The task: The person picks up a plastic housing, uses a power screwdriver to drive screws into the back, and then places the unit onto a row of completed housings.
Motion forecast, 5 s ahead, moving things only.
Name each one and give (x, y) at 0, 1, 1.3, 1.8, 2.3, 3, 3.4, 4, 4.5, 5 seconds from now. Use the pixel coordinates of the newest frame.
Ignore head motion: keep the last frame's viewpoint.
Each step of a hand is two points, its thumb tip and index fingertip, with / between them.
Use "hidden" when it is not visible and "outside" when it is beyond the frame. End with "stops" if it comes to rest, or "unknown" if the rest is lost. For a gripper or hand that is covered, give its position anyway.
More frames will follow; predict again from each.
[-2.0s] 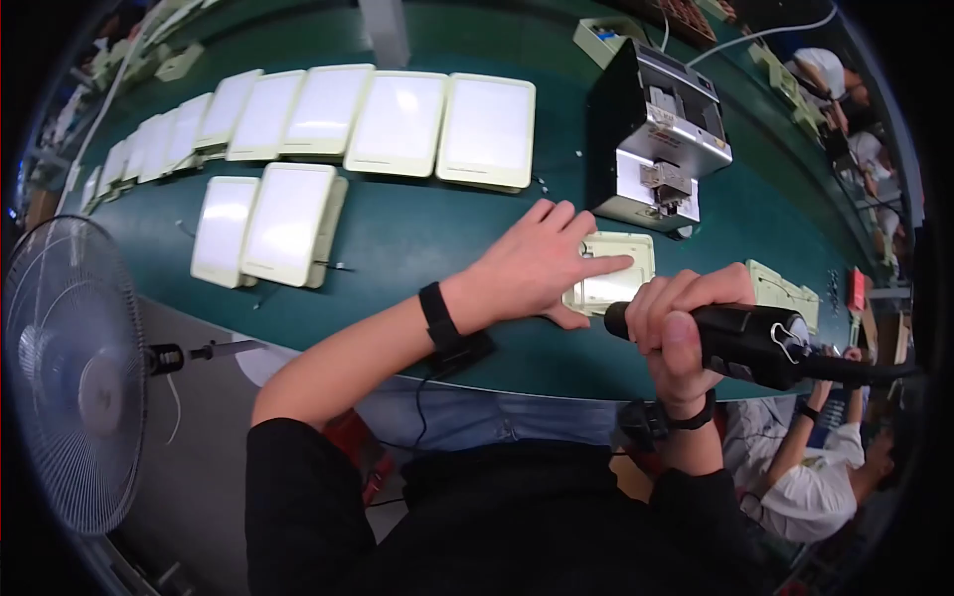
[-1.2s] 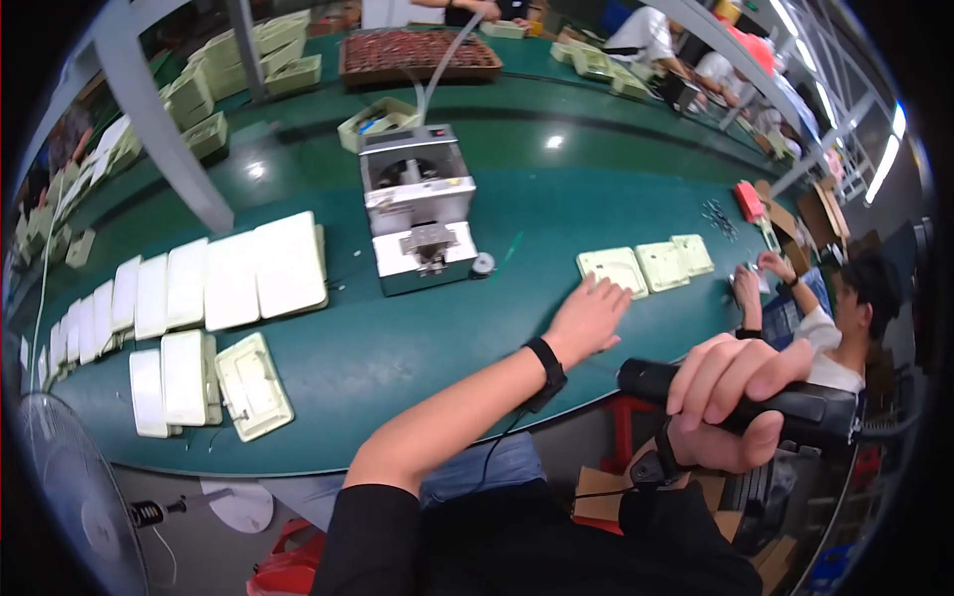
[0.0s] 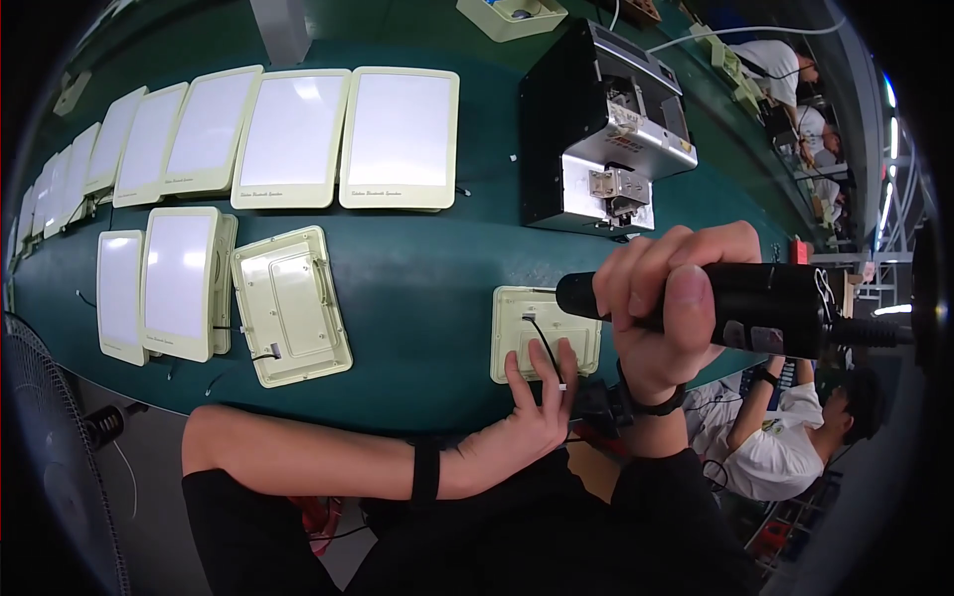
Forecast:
black power screwdriver: (715, 304) (791, 211) (770, 289) (763, 290) (742, 288) (801, 243) (771, 338) (765, 336) (757, 334) (808, 331)
cream plastic housing: (544, 334) (560, 323) (564, 325) (560, 322) (558, 324) (567, 312) (567, 312) (567, 311) (564, 310) (579, 307)
left hand: (530, 398)/(541, 358) (534, 419)/(559, 358) (533, 420)/(562, 355) (538, 416)/(562, 355) (540, 415)/(562, 354) (542, 418)/(569, 344) (537, 420)/(567, 343) (540, 422)/(566, 345) (532, 428)/(559, 352) (543, 406)/(566, 365)
right hand: (685, 278)/(684, 259) (760, 161)/(769, 170) (744, 250)/(749, 250) (724, 244)/(729, 243) (708, 246)/(715, 252) (792, 190)/(783, 190) (756, 298)/(752, 298) (759, 309)/(754, 299) (752, 309)/(750, 302) (800, 288)/(798, 281)

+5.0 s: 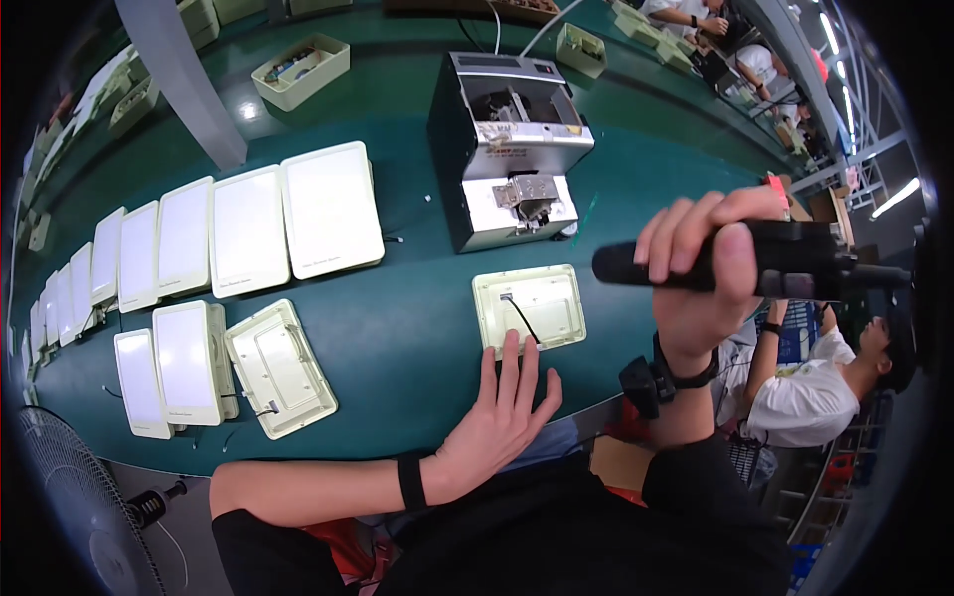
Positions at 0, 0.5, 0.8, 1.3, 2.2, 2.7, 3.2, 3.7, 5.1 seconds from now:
black power screwdriver: (738, 259) (656, 237) (618, 286) (606, 289) (721, 303) (697, 318) (753, 255) (693, 257) (715, 355)
cream plastic housing: (529, 311) (524, 309) (524, 311) (525, 312) (520, 294) (518, 297) (528, 299) (521, 297) (276, 369)
left hand: (532, 412)/(541, 368) (536, 406)/(544, 364) (537, 408)/(545, 367) (536, 415)/(545, 368) (528, 425)/(536, 359) (523, 431)/(533, 363) (507, 365)/(504, 287) (502, 355)/(493, 272) (279, 399)/(277, 392)
right hand: (709, 219)/(709, 213) (642, 198)/(640, 187) (578, 270)/(583, 251) (540, 273)/(559, 261) (709, 286)/(703, 269) (673, 295)/(677, 290) (755, 206)/(745, 198) (682, 220)/(676, 206) (757, 334)/(738, 324)

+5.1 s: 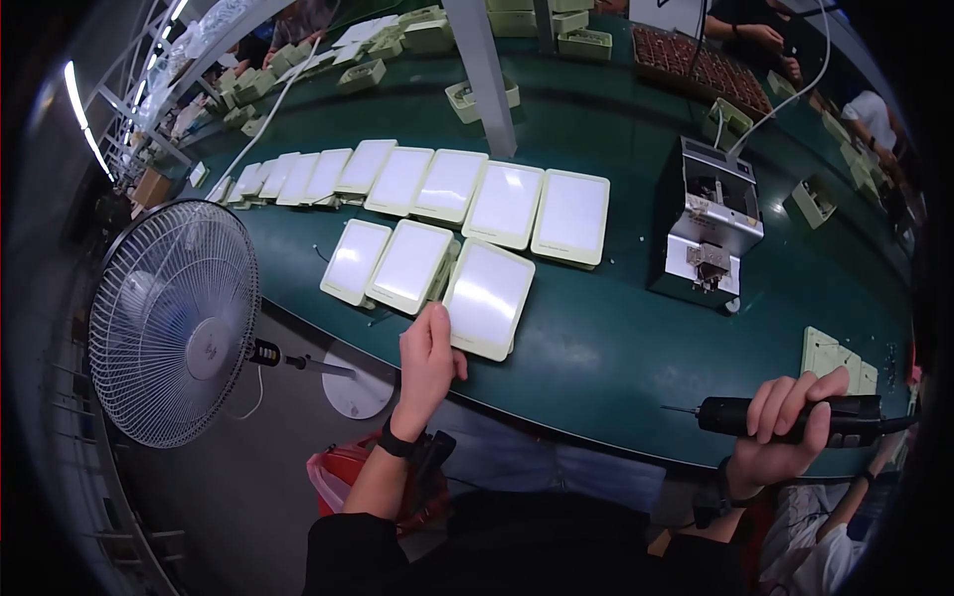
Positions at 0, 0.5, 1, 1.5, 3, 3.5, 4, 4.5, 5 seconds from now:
black power screwdriver: (790, 419) (781, 423) (799, 451) (857, 519) (771, 315) (767, 316) (799, 291) (790, 312) (795, 324)
cream plastic housing: (486, 299) (468, 298) (375, 259) (367, 261) stops
cream plastic housing: (820, 353) (820, 353) (820, 353) (824, 356) (677, 377) (677, 381) (676, 372) stops
stack of white-faced cream housings: (410, 267) (409, 266) (339, 238) stops
white-faced cream housing: (355, 262) (353, 263) (300, 241) stops
left hand: (469, 324)/(468, 322) (508, 333)/(515, 299) (393, 300)/(402, 283) (797, 425)/(820, 401) (654, 452)/(691, 421) (653, 456)/(651, 431) (650, 454)/(681, 406) (642, 460)/(683, 397) unknown
right hand: (825, 409)/(815, 400) (804, 411)/(798, 395) (806, 455)/(803, 435) (848, 535)/(854, 508) (759, 299)/(765, 290) (748, 291)/(754, 293) (809, 247)/(813, 244) (784, 280)/(790, 276) (791, 296)/(792, 300)

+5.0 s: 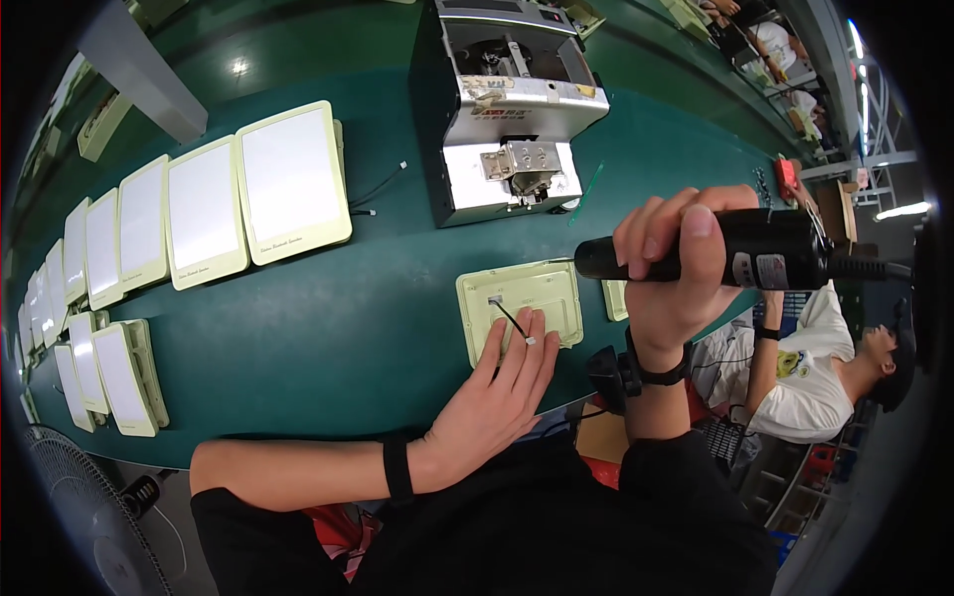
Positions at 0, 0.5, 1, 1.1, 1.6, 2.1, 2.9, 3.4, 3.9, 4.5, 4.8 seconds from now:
black power screwdriver: (708, 252) (702, 250) (682, 239) (698, 244) (680, 240) (576, 358) (575, 338) (593, 338) (732, 162) (731, 297) (716, 286)
cream plastic housing: (513, 315) (513, 314) (504, 316) (503, 314) (499, 310) (499, 310) (500, 307) (495, 312) (491, 305) (514, 302) (518, 296)
right hand: (696, 213)/(692, 211) (705, 208)/(697, 208) (694, 183)/(688, 196) (737, 172)/(724, 185) (745, 165)/(714, 151) (609, 341)/(592, 304) (607, 336)/(614, 269) (573, 312)/(580, 291) (718, 89)/(720, 89) (720, 255)/(719, 253) (698, 244)/(703, 248)

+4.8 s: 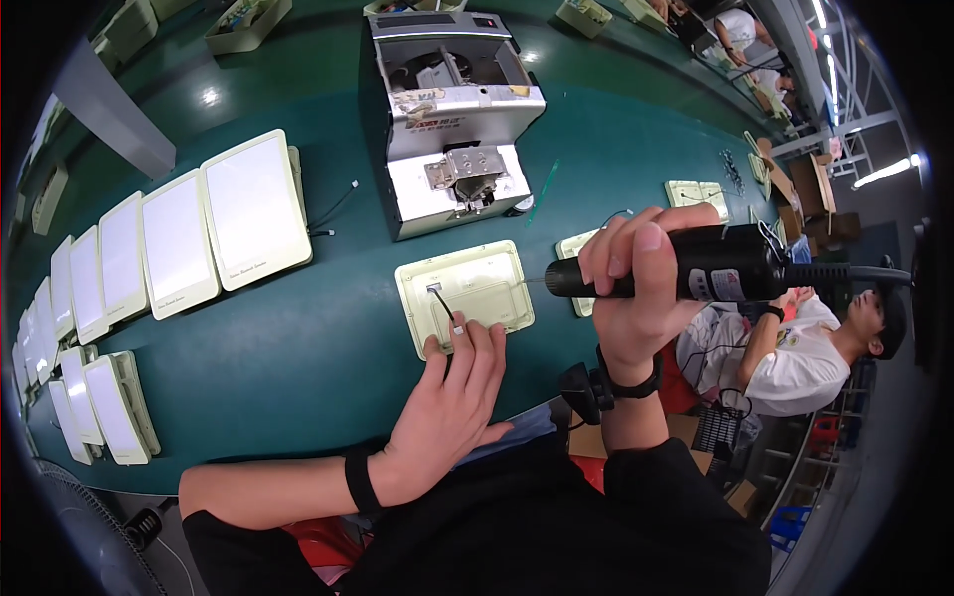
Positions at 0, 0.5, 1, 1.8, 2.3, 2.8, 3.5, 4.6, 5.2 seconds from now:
black power screwdriver: (671, 267) (718, 248) (674, 228) (663, 365) (657, 344) (660, 127) (591, 377) (693, 390) (776, 210)
cream plastic housing: (465, 298) (471, 298) (455, 303) (459, 304) (466, 300) (459, 306) hidden (166, 400) (166, 400)
cream plastic housing: (587, 268) (587, 268) (587, 268) (587, 268) (587, 268) (587, 268) (587, 268) (587, 268) (521, 317)
left hand: (501, 421)/(490, 330) (495, 394)/(487, 307) (448, 350)/(455, 267) stops
right hand: (647, 227)/(654, 230) (681, 179)/(687, 183) (645, 144)/(655, 120) (655, 353)/(662, 309) (640, 323)/(650, 302) (678, 55)/(659, 52) (580, 370)/(589, 313) (736, 403)/(711, 356) (827, 197)/(778, 136)

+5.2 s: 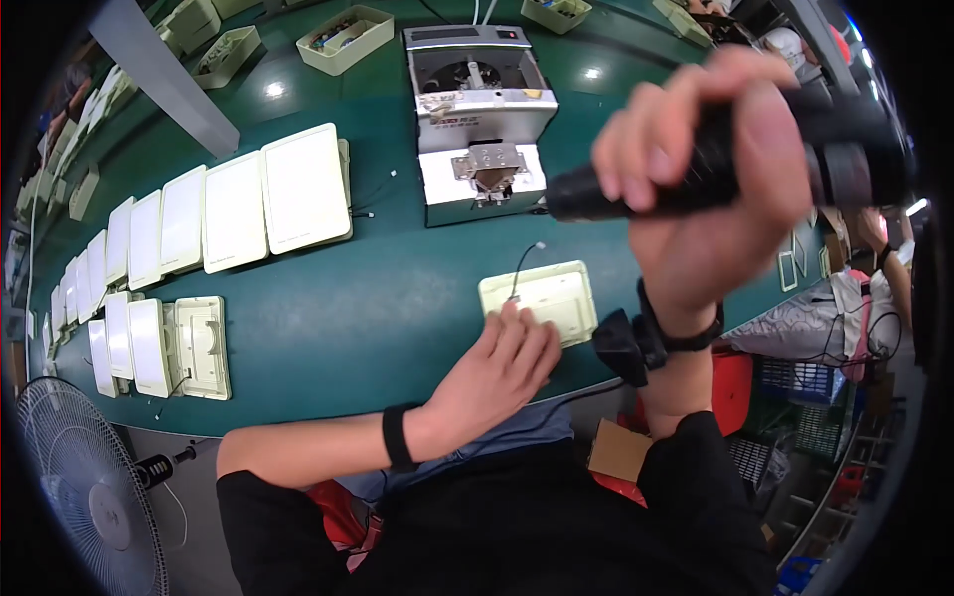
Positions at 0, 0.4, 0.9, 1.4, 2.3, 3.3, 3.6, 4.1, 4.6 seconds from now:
black power screwdriver: (730, 164) (610, 123) (541, 237) (544, 239) (671, 189) (673, 216) (667, 244) (608, 227) (594, 223)
cream plastic housing: (538, 308) (509, 325) (511, 326) (509, 321) (482, 312) (479, 315) (492, 318) stops
left hand: (538, 376)/(537, 331) (496, 385)/(497, 347) (499, 386)/(496, 351) (494, 380)/(494, 346) (469, 371)/(498, 337) (472, 364)/(504, 334) (480, 372)/(501, 336) (480, 380)/(499, 341) (484, 381)/(498, 338)
right hand: (781, 140)/(726, 93) (616, 59)/(589, 65) (524, 223)/(538, 195) (522, 223)/(529, 201) (601, 148)/(608, 156) (612, 187)/(615, 187) (677, 217)/(662, 202) (609, 208)/(599, 190) (581, 194)/(578, 187)

